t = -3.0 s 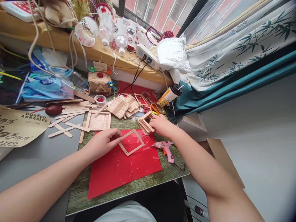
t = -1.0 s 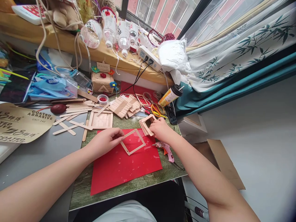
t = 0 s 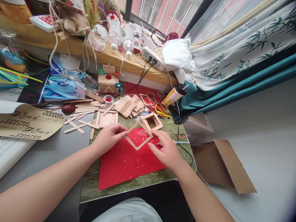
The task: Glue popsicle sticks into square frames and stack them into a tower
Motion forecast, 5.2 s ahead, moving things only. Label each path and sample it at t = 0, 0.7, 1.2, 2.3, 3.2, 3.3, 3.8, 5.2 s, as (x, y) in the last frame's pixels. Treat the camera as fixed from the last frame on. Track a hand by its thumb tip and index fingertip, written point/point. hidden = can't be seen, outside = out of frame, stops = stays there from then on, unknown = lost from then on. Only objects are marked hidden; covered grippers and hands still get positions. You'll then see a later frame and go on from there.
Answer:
single square popsicle-stick frame: (139, 135) (158, 132) (140, 139) (153, 119) hidden hidden hidden hidden
stack of popsicle-stick frames: (152, 123) (152, 123) (152, 123) (151, 123) (148, 121) (148, 121) (148, 121) (139, 129)
left hand: (129, 132)/(127, 133) (129, 134)/(127, 138) (130, 135)/(128, 137) (128, 132)/(126, 138) (129, 133)/(127, 138) (129, 133)/(127, 139) (129, 133)/(127, 138) (133, 143)/(126, 118)
right hand: (151, 143)/(149, 132) (167, 137)/(166, 135) (150, 144)/(150, 143) (150, 124)/(161, 112) (143, 126)/(155, 110) (144, 127)/(155, 110) (145, 124)/(155, 109) (144, 123)/(145, 124)

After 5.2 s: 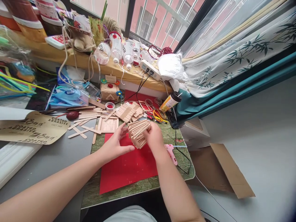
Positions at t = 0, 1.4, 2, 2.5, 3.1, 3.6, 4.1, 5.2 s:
stack of popsicle-stick frames: (139, 133) (132, 139) (132, 137) (127, 144) (129, 147) (130, 147) (130, 147) (129, 149)
left hand: (134, 147)/(127, 123) (132, 147)/(128, 124) (126, 140)/(126, 123) (128, 137)/(129, 125) (128, 143)/(132, 128) (130, 141)/(132, 129) (130, 140)/(132, 128) (129, 144)/(132, 131)
right hand: (144, 128)/(145, 129) (142, 135)/(141, 126) (142, 134)/(140, 131) (134, 140)/(134, 134) (128, 145)/(131, 136) (131, 144)/(133, 134) (132, 142)/(135, 133) (130, 144)/(132, 136)

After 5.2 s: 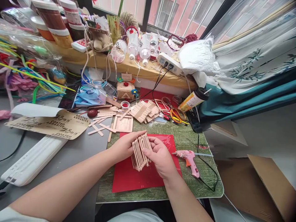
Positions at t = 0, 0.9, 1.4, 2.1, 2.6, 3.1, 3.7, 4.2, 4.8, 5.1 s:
stack of popsicle-stick frames: (142, 152) (142, 152) (142, 153) (141, 153) (142, 154) (141, 152) (148, 154) (148, 151) (149, 153) (147, 155)
left hand: (142, 146)/(146, 132) (143, 146)/(147, 133) (143, 146)/(147, 134) (144, 146)/(147, 138) (143, 145)/(147, 140) (142, 144)/(145, 140) (144, 153)/(149, 141) (144, 152)/(149, 140) (144, 155)/(146, 146) (142, 154)/(143, 146)
right hand: (143, 148)/(146, 138) (144, 148)/(146, 139) (144, 149)/(146, 140) (147, 147)/(145, 142) (155, 153)/(153, 144) (133, 166)/(149, 147) (145, 167)/(153, 146) (145, 163)/(155, 145) (145, 166)/(155, 148) (143, 169)/(155, 149)

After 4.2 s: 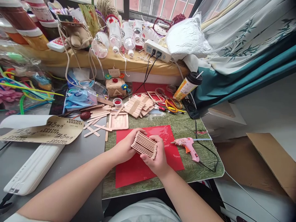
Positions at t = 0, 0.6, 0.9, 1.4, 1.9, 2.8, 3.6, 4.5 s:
stack of popsicle-stick frames: (144, 145) (146, 147) (143, 148) (139, 143) (142, 142) (169, 116) (172, 115) (173, 117)
left hand: (141, 146)/(145, 134) (141, 149)/(143, 140) (139, 148)/(139, 140) (134, 141)/(137, 134) (139, 143)/(140, 127) (141, 142)/(144, 138) (140, 144)/(143, 143) (141, 146)/(135, 150)
right hand: (142, 156)/(151, 138) (142, 159)/(152, 141) (140, 162)/(151, 142) (138, 159)/(148, 136) (144, 154)/(150, 142) (170, 125)/(169, 122) (170, 126)/(170, 120) (154, 182)/(150, 187)

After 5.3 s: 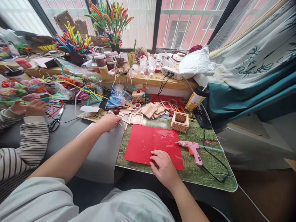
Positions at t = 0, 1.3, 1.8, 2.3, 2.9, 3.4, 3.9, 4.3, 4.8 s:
popsicle stick: (148, 142) (148, 142) (148, 142) (148, 142) (148, 142) (148, 142) (148, 142) (148, 142) (149, 149)
popsicle stick: hidden hidden (125, 121) (134, 128) (147, 137) (147, 137) (147, 137) (147, 137) (149, 145)
popsicle stick: hidden hidden hidden hidden hidden (129, 111) (149, 134) (149, 134) (151, 137)
left hand: (118, 124)/(120, 123) (139, 132)/(134, 132) (118, 120)/(122, 118) unknown
right hand: (153, 162)/(150, 160) (150, 164)/(148, 157) (150, 163)/(147, 156) (150, 162)/(147, 156) (151, 163)/(148, 157) (151, 162)/(149, 157) (151, 161)/(149, 156) (150, 154)/(147, 151) (153, 148)/(147, 143)

